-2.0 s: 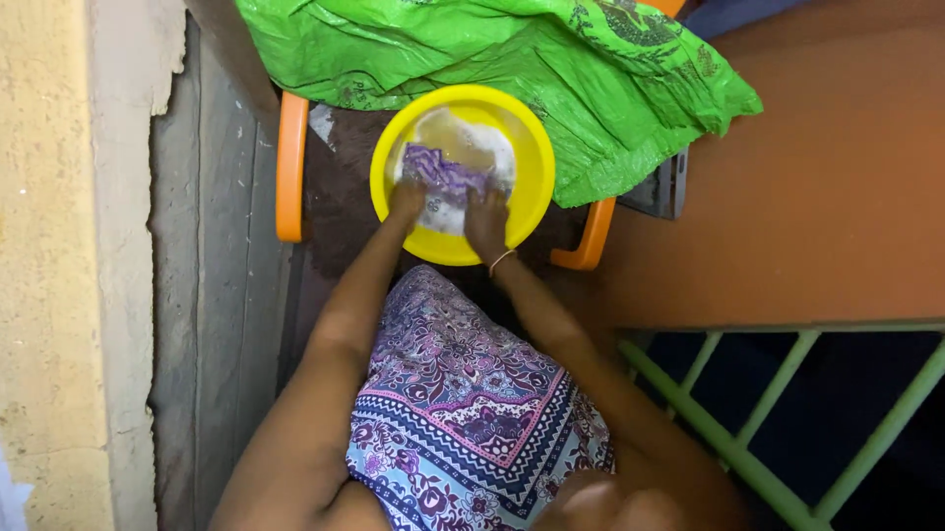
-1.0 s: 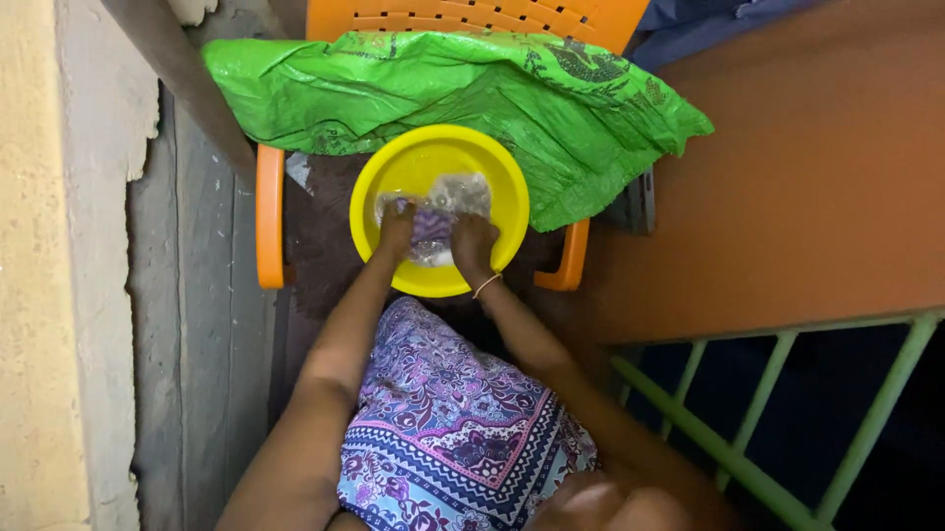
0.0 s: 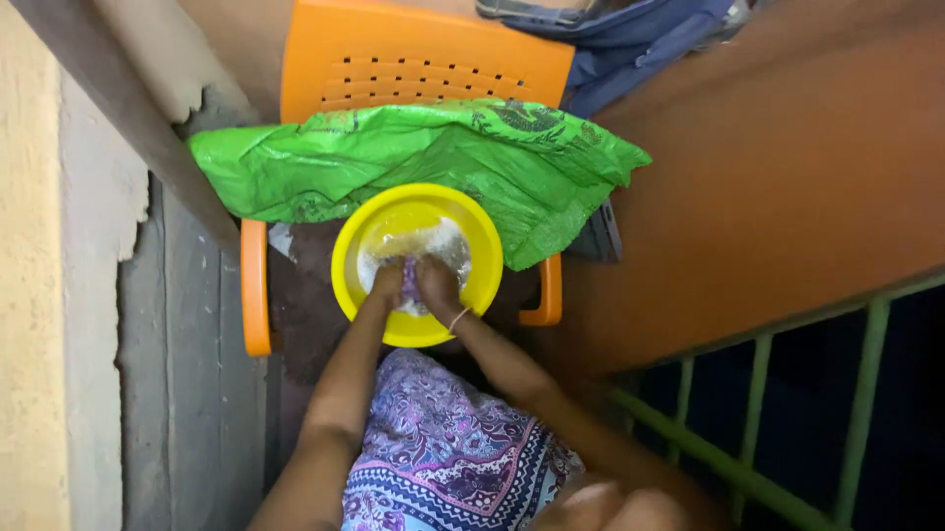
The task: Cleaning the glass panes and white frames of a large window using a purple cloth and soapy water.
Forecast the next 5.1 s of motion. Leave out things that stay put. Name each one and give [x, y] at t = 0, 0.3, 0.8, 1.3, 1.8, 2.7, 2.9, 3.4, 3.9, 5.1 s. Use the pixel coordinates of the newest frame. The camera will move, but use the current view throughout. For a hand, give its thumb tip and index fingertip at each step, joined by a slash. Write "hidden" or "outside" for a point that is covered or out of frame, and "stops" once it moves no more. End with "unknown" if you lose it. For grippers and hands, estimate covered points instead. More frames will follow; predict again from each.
purple and white zigzag cloth: [409, 282] [410, 260] [400, 268] [414, 264] [401, 289] [428, 277] [425, 269] [422, 285] [437, 289] [420, 254]
left hand: [401, 255]/[408, 259] [398, 261]/[396, 258] [395, 255]/[403, 250] [400, 261]/[402, 254] [400, 250]/[405, 254] [419, 245]/[425, 253] [427, 250]/[432, 251] [438, 238]/[438, 254] [430, 207]/[427, 232] [405, 214]/[402, 219]
right hand: [419, 264]/[422, 262] [429, 275]/[439, 259] [379, 282]/[380, 287] [433, 274]/[440, 263] [411, 291]/[407, 289] [428, 260]/[426, 265] [418, 270]/[420, 281] [410, 288]/[408, 303] [437, 285]/[422, 286] [419, 281]/[421, 274]

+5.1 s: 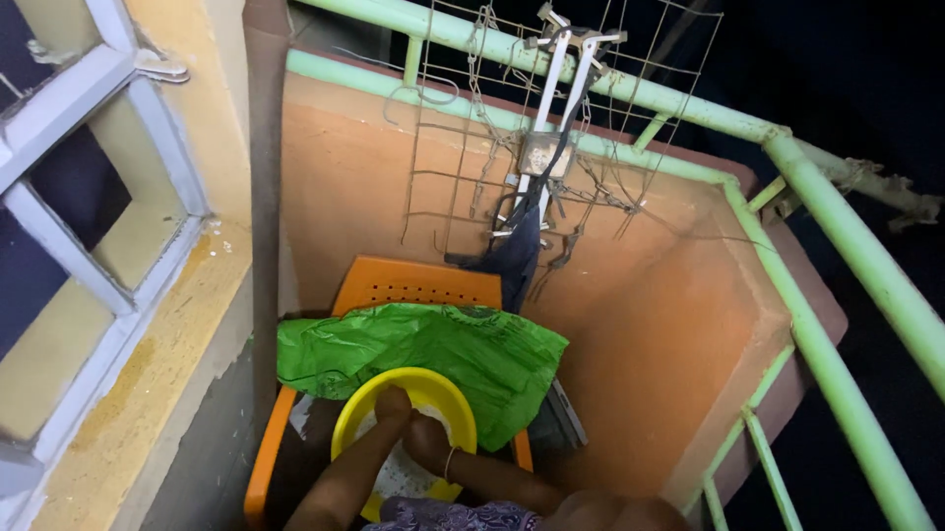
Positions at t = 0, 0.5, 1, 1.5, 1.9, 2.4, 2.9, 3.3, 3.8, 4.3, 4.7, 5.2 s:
purple and white zigzag cloth: [409, 419] [404, 411] [400, 404] [369, 434] [348, 413] [304, 421] [262, 444] [202, 375] [190, 399] [205, 407] [196, 359] [204, 413]
left hand: [400, 390]/[397, 395] [403, 400]/[397, 396] [399, 394]/[397, 393] [370, 382]/[368, 397] [343, 384]/[341, 397] [283, 387]/[298, 403] [229, 397]/[213, 407] [109, 391]/[102, 378] [66, 383]/[85, 383] [115, 456]/[52, 414] [14, 431]/outside [143, 515]/[121, 515]
right hand: [406, 432]/[408, 427] [396, 429]/[397, 427] [407, 404]/[400, 411] [377, 423]/[370, 422] [356, 412]/[347, 415] [297, 439]/[302, 419] [300, 386]/[300, 391] [314, 277]/[305, 299] [257, 288]/[254, 302] [275, 326]/[260, 321] [283, 305]/[263, 280] [254, 277]/[251, 270]

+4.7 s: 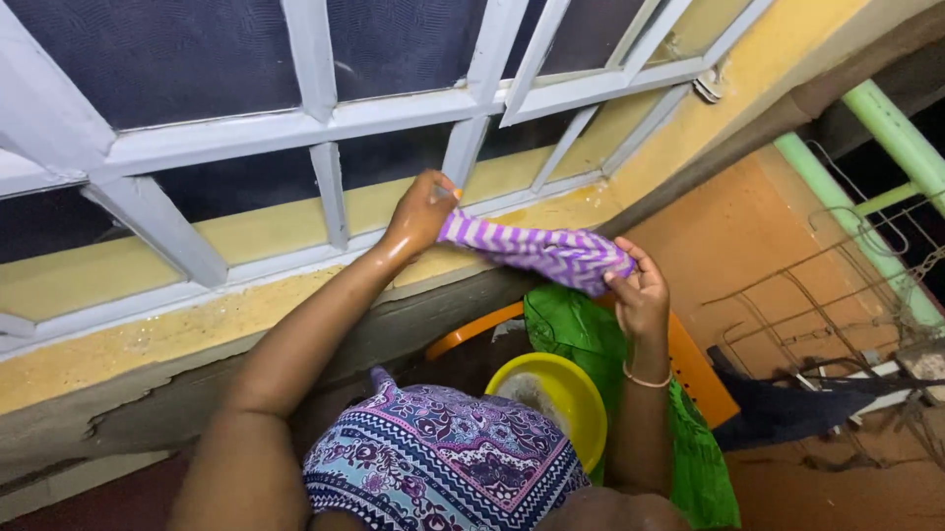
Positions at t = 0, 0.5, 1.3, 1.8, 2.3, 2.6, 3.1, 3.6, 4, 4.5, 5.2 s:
purple and white zigzag cloth: [543, 251] [523, 282] [580, 227] outside outside outside [573, 18] outside outside outside [614, 71]
left hand: [459, 204]/[452, 194] [456, 297]/[445, 286] [573, 188]/[557, 182] outside outside outside outside outside outside outside outside
right hand: [613, 270]/[617, 245] [622, 239]/[629, 234] [596, 224]/[578, 196] outside outside outside [528, 64]/[561, 17] outside outside outside [575, 67]/[622, 55]

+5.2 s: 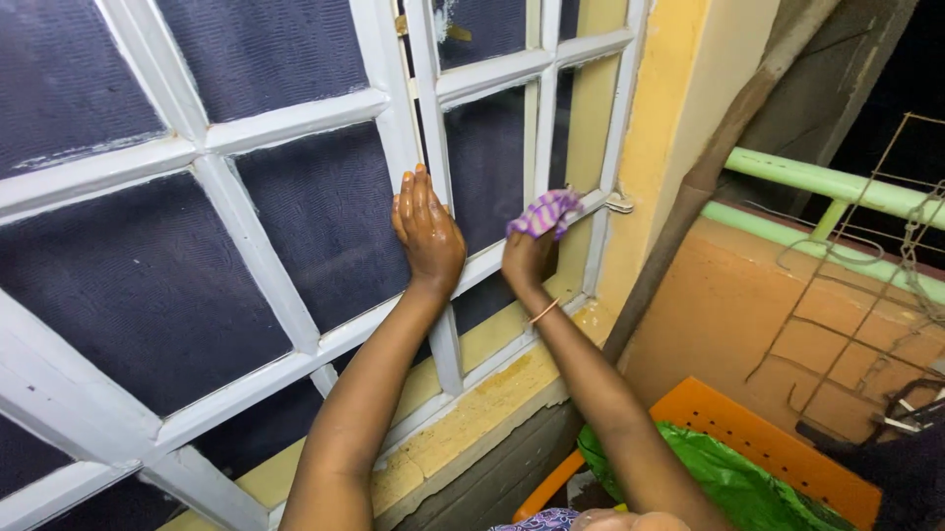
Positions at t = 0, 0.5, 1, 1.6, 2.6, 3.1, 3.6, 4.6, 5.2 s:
purple and white zigzag cloth: [545, 215] [533, 126] [478, 199] [536, 234] [557, 131] [591, 188] [620, 147] outside outside
right hand: [516, 225]/[544, 204] [493, 154]/[514, 110] [456, 231]/[460, 199] [528, 253]/[538, 234] [526, 153]/[540, 132] [564, 168]/[559, 185] [608, 111]/[602, 134] outside outside

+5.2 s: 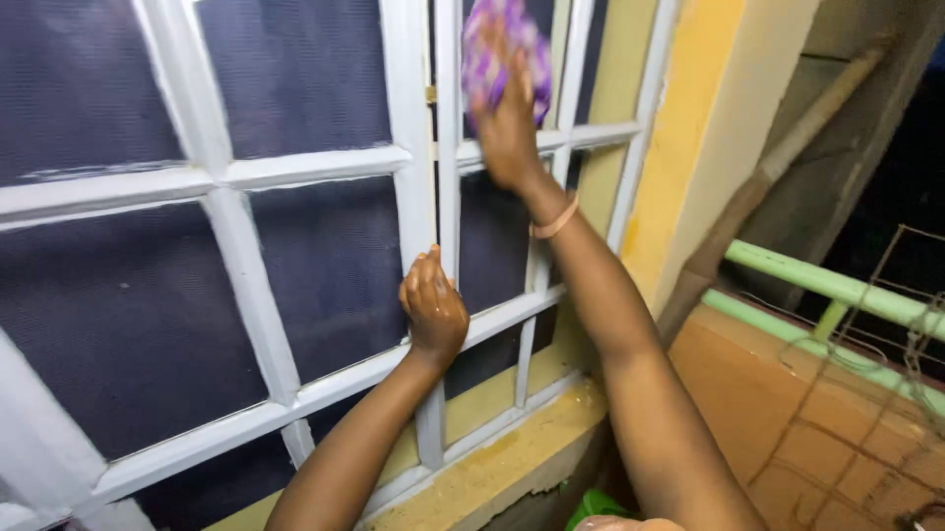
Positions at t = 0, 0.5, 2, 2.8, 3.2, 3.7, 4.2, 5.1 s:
purple and white zigzag cloth: [506, 56] [455, 23] outside [574, 75] outside [625, 82] [499, 165] [584, 233]
left hand: [443, 281]/[430, 256] [444, 281]/[430, 256] [451, 284]/[437, 258] [441, 284]/[427, 257] [444, 282]/[433, 259] [442, 285]/[431, 259] [443, 290]/[428, 266] [435, 296]/[425, 279]
right hand: [475, 90]/[495, 34] [413, 32]/outside outside [559, 59]/[590, 34] outside [627, 55]/[647, 30] [469, 171]/[498, 128] [578, 215]/[599, 202]

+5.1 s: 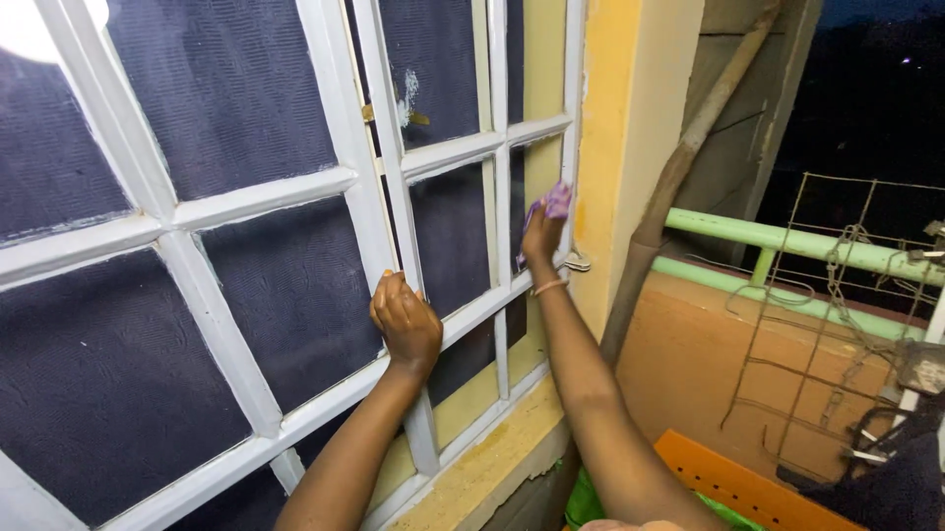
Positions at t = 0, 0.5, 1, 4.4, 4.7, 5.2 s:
purple and white zigzag cloth: [548, 215] [469, 252] [488, 246] [268, 86] [294, 73] [217, 112]
left hand: [415, 293]/[403, 277] [415, 295]/[402, 280] [415, 298]/[402, 282] [410, 328]/[407, 301] [423, 366]/[412, 328] [435, 474]/[428, 440]
right hand: [540, 199]/[558, 184] [450, 257]/[472, 221] [461, 257]/[479, 218] [210, 59]/[222, 45] [237, 52]/[252, 2] [197, 129]/[122, 32]

